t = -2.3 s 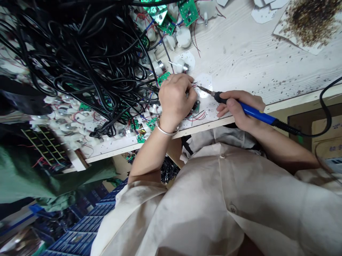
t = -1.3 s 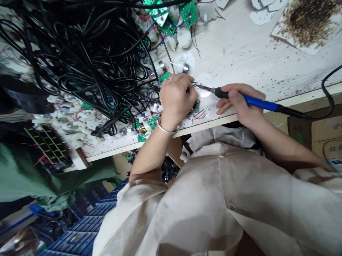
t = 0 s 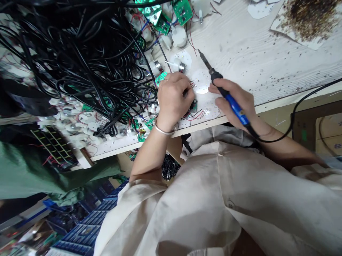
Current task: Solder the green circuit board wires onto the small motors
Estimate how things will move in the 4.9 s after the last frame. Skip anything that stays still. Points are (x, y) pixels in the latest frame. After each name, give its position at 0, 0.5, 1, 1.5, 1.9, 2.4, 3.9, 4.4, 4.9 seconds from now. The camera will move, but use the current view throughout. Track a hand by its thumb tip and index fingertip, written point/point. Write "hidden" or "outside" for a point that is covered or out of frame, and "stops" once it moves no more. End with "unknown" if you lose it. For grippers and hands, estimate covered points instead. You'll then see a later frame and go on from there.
blue soldering iron: (229, 100) (245, 98) (246, 96) (250, 95) (266, 99) (274, 54) (239, 81) stops
left hand: (194, 87)/(193, 91) (192, 87)/(194, 91) (191, 87)/(194, 90) (191, 87)/(194, 91) (189, 89)/(192, 93) (183, 77)/(181, 85) (182, 75)/(184, 76) (179, 61)/(177, 61) (165, 68)/(165, 54)
right hand: (216, 100)/(212, 85) (232, 84)/(222, 89) (232, 81)/(223, 88) (235, 81)/(224, 87) (259, 84)/(244, 85) (263, 48)/(254, 35) (231, 87)/(220, 75) (231, 87)/(225, 74) (230, 87)/(223, 72)

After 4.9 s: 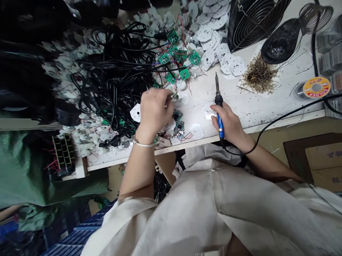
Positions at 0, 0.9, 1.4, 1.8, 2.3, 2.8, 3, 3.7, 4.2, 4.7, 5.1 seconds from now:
blue soldering iron: (220, 112) (211, 115) (288, 108) (291, 106) (288, 107) (289, 107) (287, 106) (231, 123) (213, 121) (229, 126) (223, 125)
white octagonal LED plate with gray back: (209, 112) (200, 104) stops
left hand: (169, 102)/(171, 94) (186, 110)/(187, 113) (191, 104)/(191, 106) (193, 106)/(192, 107) (193, 108)/(191, 108) (194, 104)/(193, 106) (193, 103)/(194, 106) (193, 104)/(192, 108) stops
right hand: (213, 117)/(209, 107) (207, 116)/(204, 107) (282, 94)/(277, 88) (290, 93)/(285, 88) (286, 92)/(283, 87) (287, 93)/(284, 87) (283, 92)/(281, 86) (220, 117)/(217, 111) (203, 121)/(201, 108) (220, 118)/(216, 116) (214, 118)/(210, 115)

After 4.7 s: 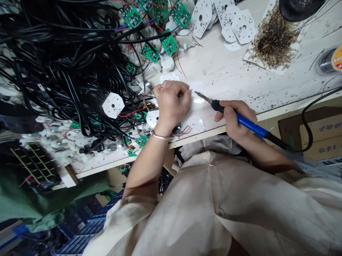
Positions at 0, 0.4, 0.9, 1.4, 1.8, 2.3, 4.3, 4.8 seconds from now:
blue soldering iron: (237, 117) (230, 116) (234, 115) (240, 116) (235, 114) (237, 112) (221, 117) (220, 120)
left hand: (187, 92)/(187, 96) (186, 92)/(187, 97) (186, 92)/(187, 96) (187, 95)/(187, 98) (186, 94)/(188, 97) (186, 95)/(189, 98) (33, 138)/(45, 126) unknown
right hand: (226, 107)/(219, 105) (217, 109)/(212, 104) (221, 106)/(215, 102) (229, 105)/(222, 101) (222, 104)/(216, 102) (223, 101)/(216, 99) (214, 118)/(205, 100) unknown

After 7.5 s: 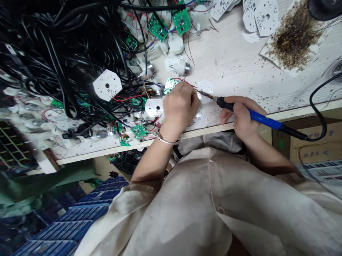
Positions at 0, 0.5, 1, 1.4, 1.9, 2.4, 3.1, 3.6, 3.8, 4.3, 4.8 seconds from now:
blue soldering iron: (247, 113) (251, 109) (223, 107) (216, 110) (217, 112) (217, 110) (217, 110) (252, 116) (250, 115) (249, 115) (253, 116)
left hand: (191, 94)/(193, 98) (192, 95)/(193, 98) (193, 96)/(194, 99) (164, 77)/(161, 77) (178, 96)/(181, 90) (196, 99)/(199, 93) (196, 96)/(197, 99) (194, 97)/(196, 98) stops
right hand: (235, 101)/(224, 101) (239, 96)/(228, 97) (213, 109)/(209, 93) (207, 110)/(201, 96) (208, 109)/(202, 96) (207, 109)/(201, 96) (208, 109)/(201, 97) (245, 101)/(229, 104) (239, 100)/(225, 104) (238, 100)/(225, 103) (247, 101)/(233, 101)

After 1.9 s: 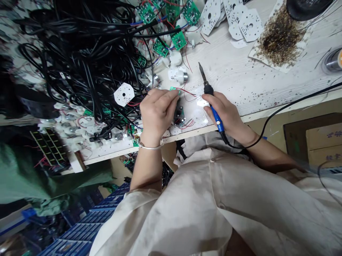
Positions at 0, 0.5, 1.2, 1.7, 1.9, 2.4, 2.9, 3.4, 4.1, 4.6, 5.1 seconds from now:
blue soldering iron: (214, 110) (213, 109) (213, 108) (244, 110) (243, 110) (242, 110) (244, 110) (259, 96) (243, 64) (236, 93) (228, 93)
white octagonal LED plate with gray back: (201, 99) (202, 98) (201, 97) (202, 95) (202, 95) (202, 95) (202, 95) (202, 95) (110, 90) (120, 94) (120, 94)
white octagonal LED plate: hidden hidden hidden hidden hidden hidden hidden hidden hidden (216, 81) (214, 91)
left hand: (178, 98)/(180, 93) (194, 100)/(197, 95) (195, 98)/(196, 101) (194, 99)/(196, 100) (193, 98)/(195, 99) (194, 98)/(196, 99) (194, 97)/(195, 99) (188, 99)/(189, 100) (99, 106)/(100, 107) (196, 90)/(189, 77) (189, 48)/(177, 34)
right hand: (205, 108)/(199, 97) (205, 108)/(199, 97) (205, 108)/(198, 98) (236, 97)/(223, 102) (231, 97)/(220, 102) (229, 97)/(220, 101) (237, 97)/(226, 99) (243, 94)/(243, 79) (240, 66)/(231, 58) (232, 97)/(222, 90) (224, 98)/(214, 89)

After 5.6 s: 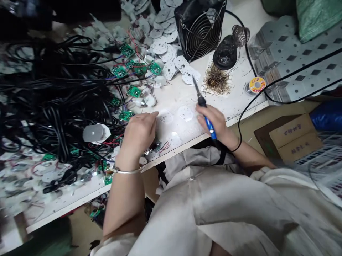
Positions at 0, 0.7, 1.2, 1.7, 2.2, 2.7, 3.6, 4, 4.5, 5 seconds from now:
blue soldering iron: (206, 116) (256, 106) (255, 105) (238, 111) (189, 125) (172, 131) (203, 129) (203, 129) (201, 128) (197, 128)
white octagonal LED plate: (185, 114) (185, 114) (185, 114) (185, 114) (178, 117) (184, 113) stops
green circuit board with wires: (126, 115) (127, 113) (127, 111) (132, 113) (134, 114) stops
left hand: (156, 120)/(159, 114) (154, 112)/(158, 108) (157, 113)/(157, 121) (160, 118)/(162, 118) (162, 117)/(163, 118) (156, 122)/(158, 125) (169, 123)/(172, 125) stops
right hand: (200, 117)/(195, 109) (255, 93)/(244, 93) (253, 91)/(243, 92) (229, 106)/(229, 96) (182, 126)/(178, 114) (165, 133)/(160, 122) (193, 121)/(189, 123) (192, 121)/(188, 124) (191, 122)/(186, 124) (188, 127)/(183, 120)

